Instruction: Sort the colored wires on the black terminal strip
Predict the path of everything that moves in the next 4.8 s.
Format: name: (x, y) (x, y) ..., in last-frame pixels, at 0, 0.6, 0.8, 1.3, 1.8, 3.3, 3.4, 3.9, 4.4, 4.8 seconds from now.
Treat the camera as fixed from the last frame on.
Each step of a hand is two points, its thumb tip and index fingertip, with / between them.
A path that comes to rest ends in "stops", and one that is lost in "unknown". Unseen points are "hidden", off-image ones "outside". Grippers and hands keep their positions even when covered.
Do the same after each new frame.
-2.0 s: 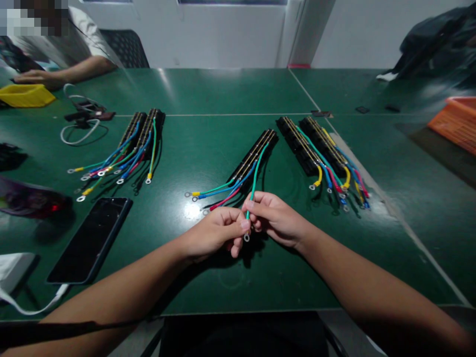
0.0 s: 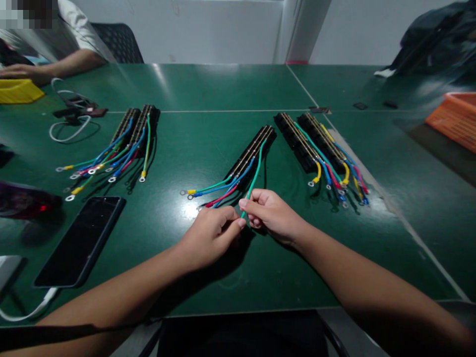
left hand: (246, 221)/(237, 234) (246, 222)/(239, 232) (246, 222)/(239, 235) (245, 220)/(238, 232) (246, 220)/(238, 230) (248, 220)/(251, 232) (249, 221)/(248, 232) (252, 222)/(246, 233) (254, 222)/(252, 234) (253, 222)/(252, 233)

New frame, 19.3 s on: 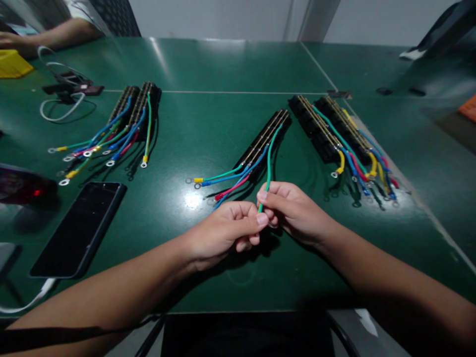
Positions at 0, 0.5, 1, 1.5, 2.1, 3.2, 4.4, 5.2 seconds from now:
left hand: (274, 217)/(260, 229) (273, 217)/(267, 229) (273, 216)/(264, 228) (276, 219)/(261, 231) (271, 215)/(270, 234) (275, 217)/(267, 233) (274, 217)/(267, 232) (274, 218)/(258, 231)

